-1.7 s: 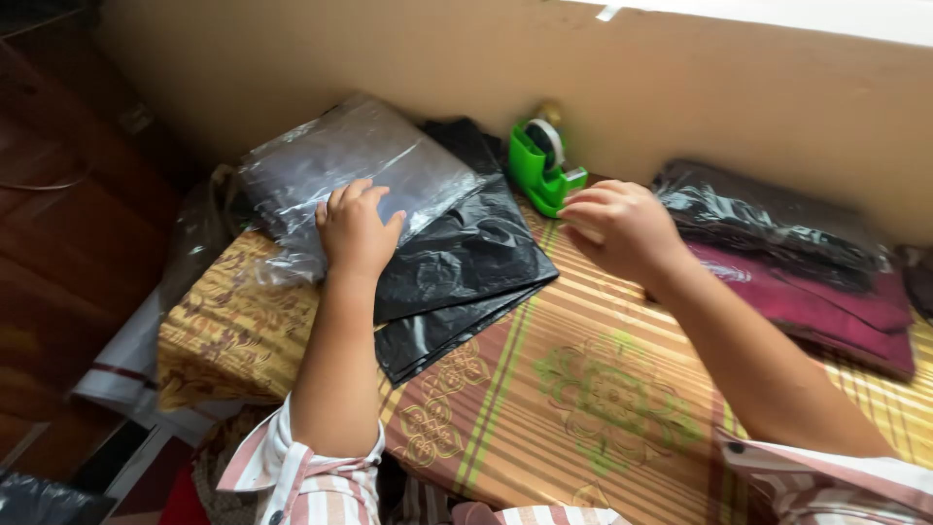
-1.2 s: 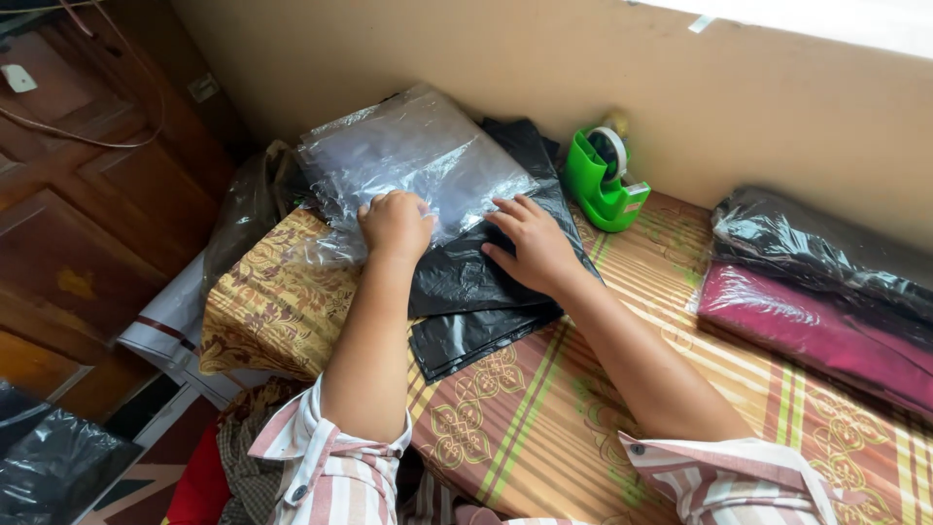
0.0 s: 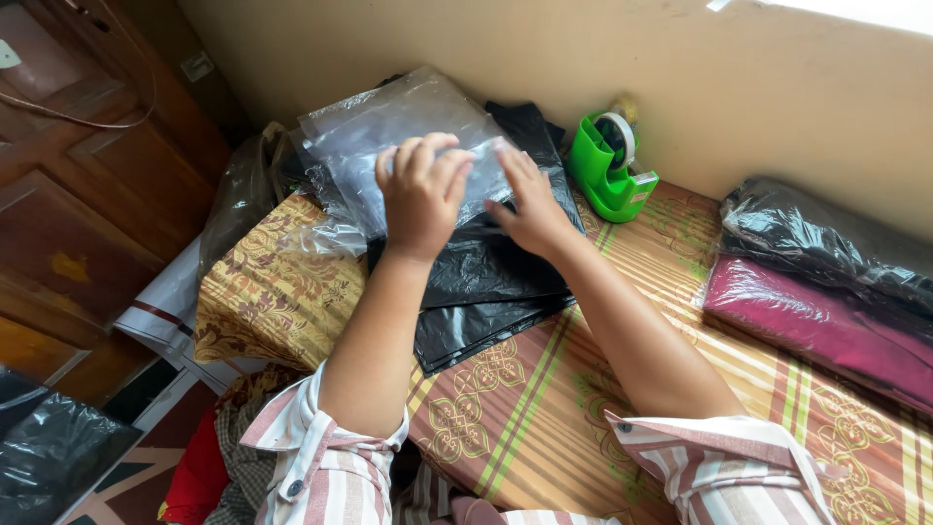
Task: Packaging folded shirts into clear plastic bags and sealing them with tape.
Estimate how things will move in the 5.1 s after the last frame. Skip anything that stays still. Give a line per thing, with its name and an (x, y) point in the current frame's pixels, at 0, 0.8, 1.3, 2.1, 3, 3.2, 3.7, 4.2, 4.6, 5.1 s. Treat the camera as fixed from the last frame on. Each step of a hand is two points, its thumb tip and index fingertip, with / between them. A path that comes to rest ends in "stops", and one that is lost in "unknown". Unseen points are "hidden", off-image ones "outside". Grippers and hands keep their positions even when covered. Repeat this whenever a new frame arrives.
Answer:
clear plastic bag: (423, 160) (499, 145) (572, 190) (635, 378) (713, 427) (722, 413) (726, 423) (709, 387) (684, 392) (687, 402)
left hand: (470, 161)/(470, 155) (471, 211)/(471, 186) (460, 205)/(458, 190) (560, 335)/(591, 301) (615, 358)/(629, 292) (600, 400)/(630, 318) (589, 405)/(622, 339) (550, 346)/(592, 308) (743, 460)/(812, 416) outside/(917, 483)
right hand: (488, 206)/(495, 147) (553, 181)/(598, 119) (619, 291)/(665, 218) outside outside outside outside outside outside outside

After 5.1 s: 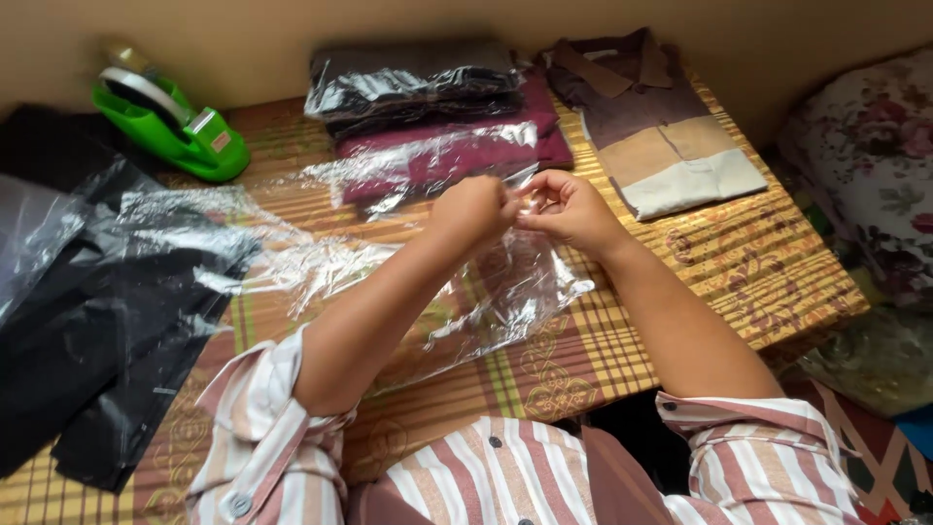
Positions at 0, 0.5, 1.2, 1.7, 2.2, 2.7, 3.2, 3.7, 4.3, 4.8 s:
clear plastic bag: (343, 284) (294, 286) (293, 283) (292, 286) (292, 288) (292, 294) (284, 298) (294, 282) (281, 293) (285, 293)
folded brown, tan and white shirt: (656, 127) (649, 125) (637, 128) (693, 239) (673, 254) (678, 255) (594, 285) (516, 296) (491, 305) (451, 318)
left hand: (514, 209)/(500, 221) (440, 241)/(437, 252) (437, 241)/(448, 240) (441, 247)/(447, 234) (443, 253)/(461, 247) (453, 267)/(470, 240) (465, 272)/(473, 191) (472, 292)/(492, 203) (452, 271)/(470, 192) (435, 251)/(442, 205)
right hand: (520, 222)/(522, 189) (701, 208)/(669, 166) (728, 154)/(684, 140) (703, 178)/(692, 193) (668, 231)/(679, 194) (688, 225)/(676, 189) (590, 245)/(556, 205) (488, 243)/(477, 225) (573, 309)/(534, 263) (538, 304)/(484, 261)

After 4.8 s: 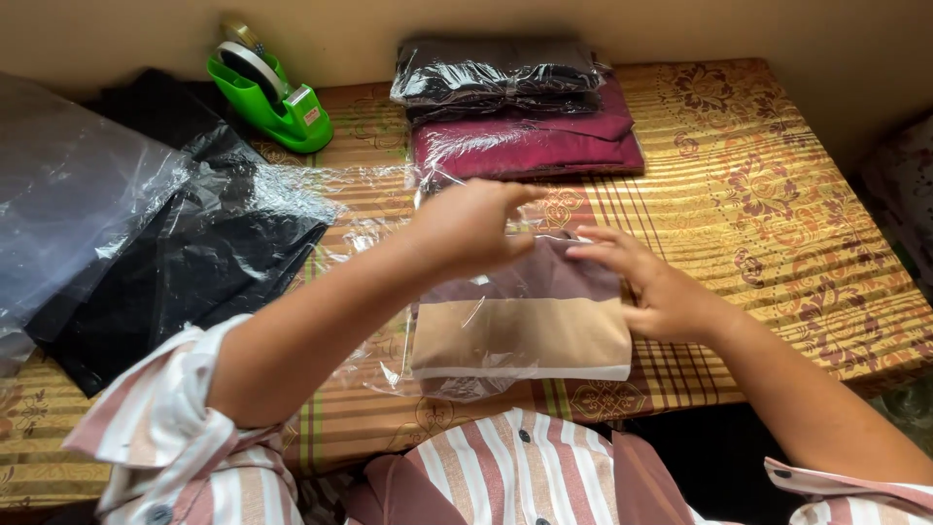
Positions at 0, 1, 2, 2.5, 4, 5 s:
clear plastic bag: (379, 262) (367, 241) (347, 218) (322, 254) (454, 246) (499, 254)
folded brown, tan and white shirt: (522, 309) (472, 304) (408, 252) (373, 257) (422, 272) (456, 286)
left hand: (527, 240)/(535, 196) (556, 219)/(550, 213) (444, 330)/(437, 328) (462, 335)/(459, 331) (495, 339)/(497, 259) (437, 349)/(422, 264)
right hand: (617, 306)/(569, 257) (528, 264)/(516, 246) (489, 229)/(500, 212) (428, 219)/(435, 203) (519, 264)/(499, 217) (582, 302)/(551, 256)

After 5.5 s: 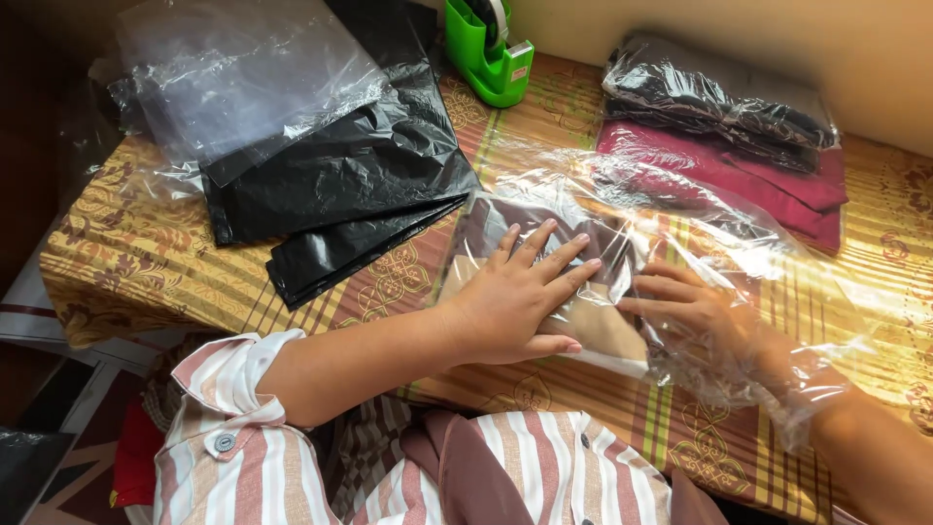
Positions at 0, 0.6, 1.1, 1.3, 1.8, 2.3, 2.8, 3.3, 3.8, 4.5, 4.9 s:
clear plastic bag: (656, 277) (676, 288) (689, 285) (693, 293) (689, 290) (686, 289) (684, 279) (677, 293) (659, 287) (682, 269) (684, 276)
folded brown, tan and white shirt: (551, 280) (553, 281) (575, 279) (583, 289) (588, 294) (586, 296) (578, 291) (583, 297) (594, 287) stops
left hand: (577, 344)/(594, 261) (576, 351)/(598, 265) (600, 339)/(616, 249) (589, 324)/(604, 232) (597, 328)/(596, 232) (578, 332)/(594, 221) (582, 340)/(587, 230) (572, 277)/(561, 213) (554, 199)/(546, 150) (518, 124)/(515, 124) (523, 131)/(516, 110)
right hand: (659, 335)/(623, 305) (807, 328)/(764, 325) outside (873, 371)/outside (777, 337)/(825, 278) (580, 337)/(601, 231) (569, 361)/(591, 232) (699, 302)/(732, 226) outside outside (924, 226)/outside

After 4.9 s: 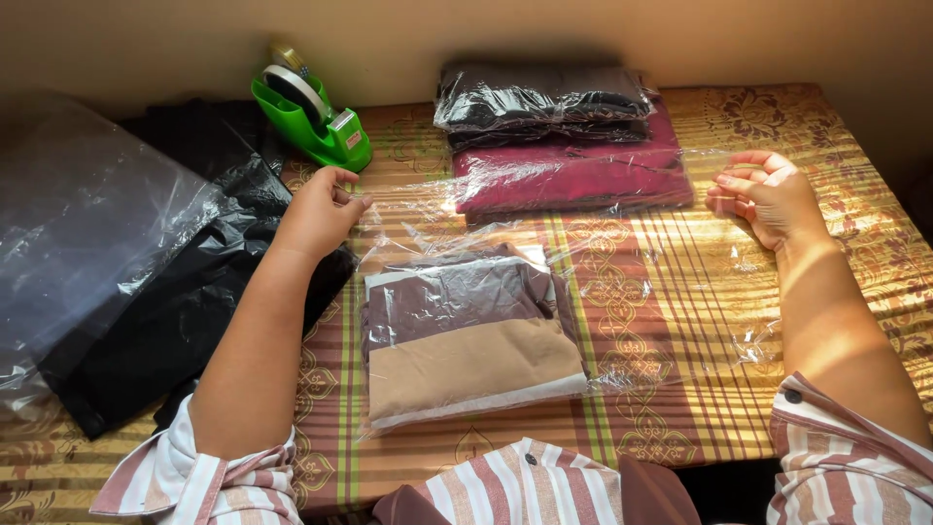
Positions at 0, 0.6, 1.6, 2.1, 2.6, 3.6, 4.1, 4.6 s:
clear plastic bag: (561, 284) (564, 282) (559, 321) (558, 320) (535, 336) (526, 328) stops
folded brown, tan and white shirt: (471, 335) (471, 335) (471, 335) (472, 338) (461, 342) (448, 337) stops
left hand: (366, 203)/(353, 185) (350, 212)/(352, 203) (383, 318)/(381, 278) (462, 383)/(461, 313) (455, 389)/(459, 331) (333, 286)/(337, 278) (312, 274)/(324, 259) (437, 381)/(426, 317)
right hand: (728, 176)/(736, 160) (732, 174)/(729, 163) (767, 254)/(764, 250) (789, 242)/(770, 224) (474, 395)/(460, 277) (471, 420)/(447, 309) (471, 418)/(447, 307) (473, 410)/(458, 308)

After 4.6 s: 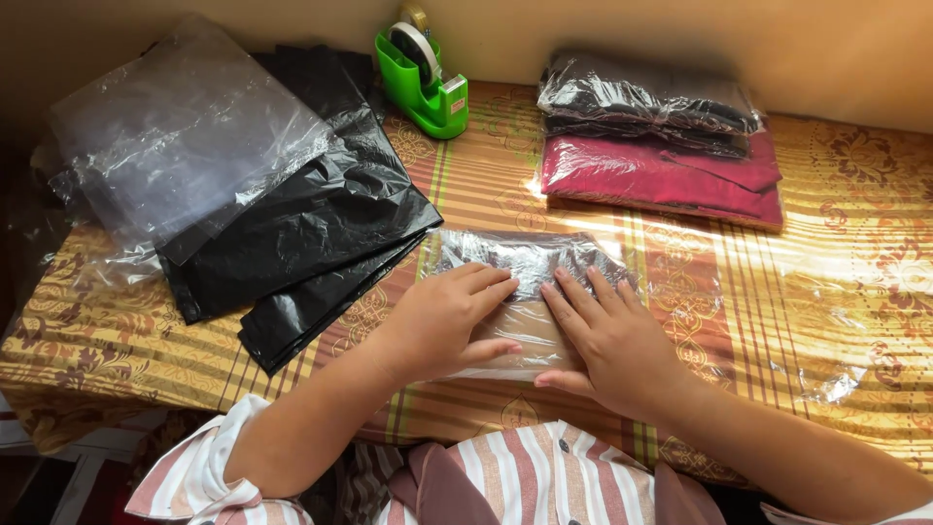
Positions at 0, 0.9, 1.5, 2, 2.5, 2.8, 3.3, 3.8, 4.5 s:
clear plastic bag: (612, 314) (560, 285) stops
strip of clear tape: hidden hidden hidden (452, 91) (454, 90) (476, 117) (533, 228) (536, 255) (534, 264)
left hand: (518, 346)/(517, 283) (521, 355)/(511, 267) (521, 355)/(513, 267) (520, 356)/(512, 269) (519, 362)/(517, 267) (518, 361)/(518, 266) (523, 371)/(523, 270) (530, 364)/(524, 263) (532, 371)/(527, 272)
right hand: (537, 384)/(543, 283) (468, 106)/(476, 92) (446, 73)/(448, 86) (466, 77)/(462, 84) (459, 101)/(463, 108) (483, 117)/(484, 125) (540, 252)/(531, 206) (543, 281)/(533, 236) (549, 287)/(536, 250)

